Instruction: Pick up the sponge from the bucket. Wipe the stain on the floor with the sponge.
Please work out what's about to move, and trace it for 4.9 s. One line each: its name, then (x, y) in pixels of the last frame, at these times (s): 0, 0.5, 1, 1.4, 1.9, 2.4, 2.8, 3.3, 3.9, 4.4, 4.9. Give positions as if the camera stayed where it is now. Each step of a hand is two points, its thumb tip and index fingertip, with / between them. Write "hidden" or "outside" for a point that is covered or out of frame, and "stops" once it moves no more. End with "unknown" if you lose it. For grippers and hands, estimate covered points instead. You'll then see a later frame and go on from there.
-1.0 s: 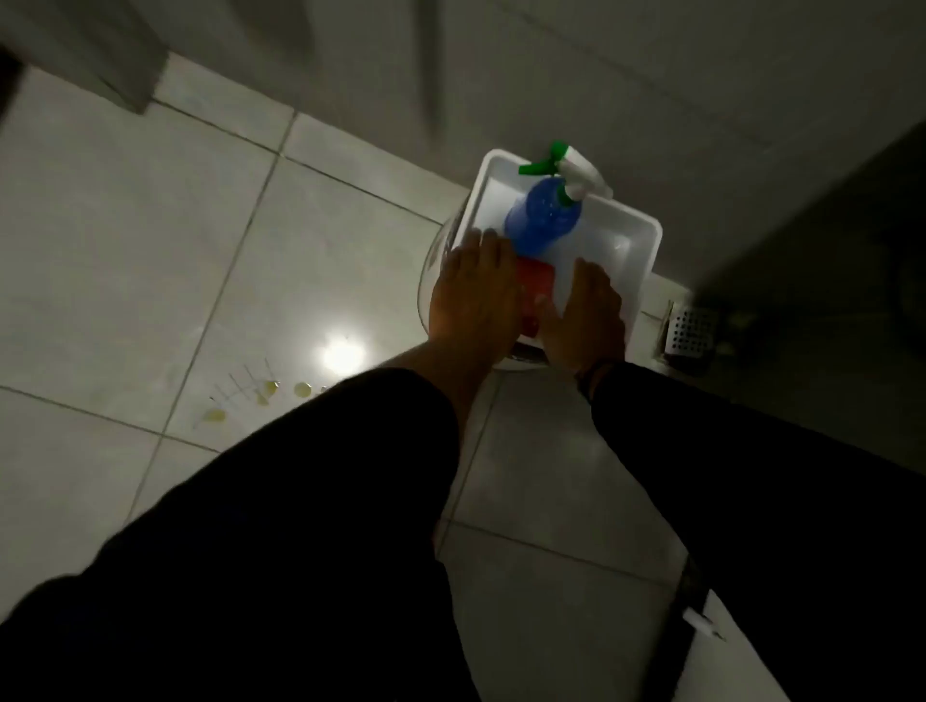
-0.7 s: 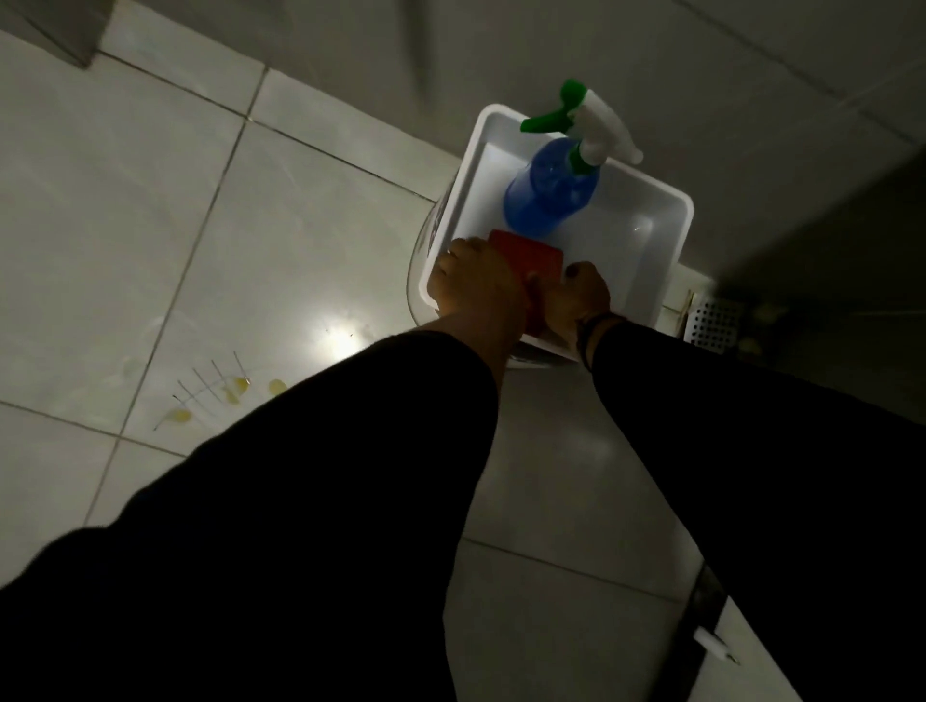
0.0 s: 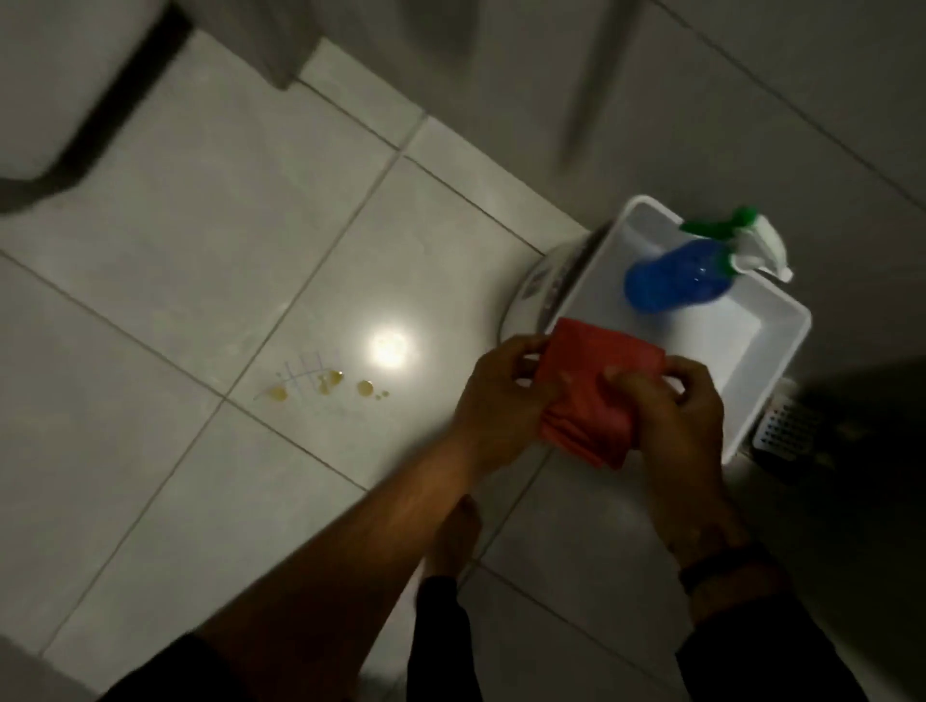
red folded cleaning cloth (sponge): (596, 391) (325, 472) (317, 312) (271, 344) (285, 393) (330, 411) (322, 453) (299, 469) (367, 478) (236, 385) (258, 406)
left hand: (561, 378)/(558, 342) (279, 461)/(288, 439) (247, 451)/(213, 429) (257, 448)/(222, 426) stops
right hand: (611, 368)/(636, 356) (318, 465)/(328, 435) (328, 316)/(331, 281) (264, 353)/(276, 311) (287, 401)/(281, 361) (340, 424)/(333, 385) (328, 471)/(317, 432) (308, 484)/(295, 452) (375, 486)/(359, 447) (240, 401)/(224, 367) (273, 430)/(251, 395)

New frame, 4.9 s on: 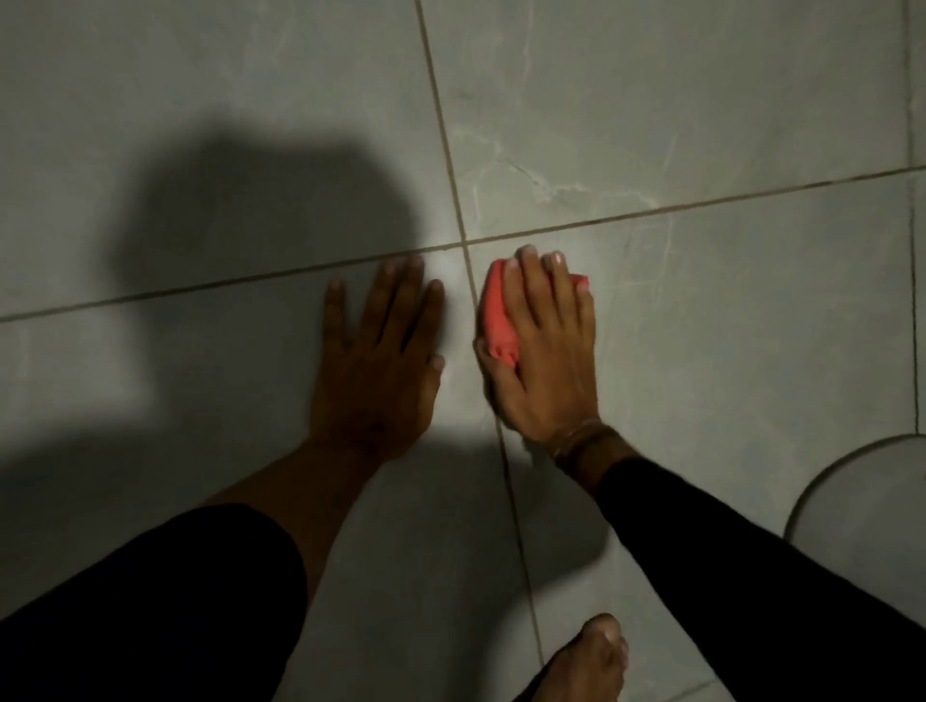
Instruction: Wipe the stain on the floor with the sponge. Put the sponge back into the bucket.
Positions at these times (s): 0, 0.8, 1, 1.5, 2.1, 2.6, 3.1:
red folded cleaning cloth (sponge): (527, 310) (557, 506) (683, 390) (590, 369) outside outside outside
left hand: (430, 355)/(425, 282) (438, 354)/(427, 279) (441, 355)/(427, 279) (449, 361)/(434, 298) outside outside outside
right hand: (484, 353)/(509, 279) (535, 513)/(555, 451) (651, 389)/(700, 348) (591, 366)/(584, 338) outside outside outside

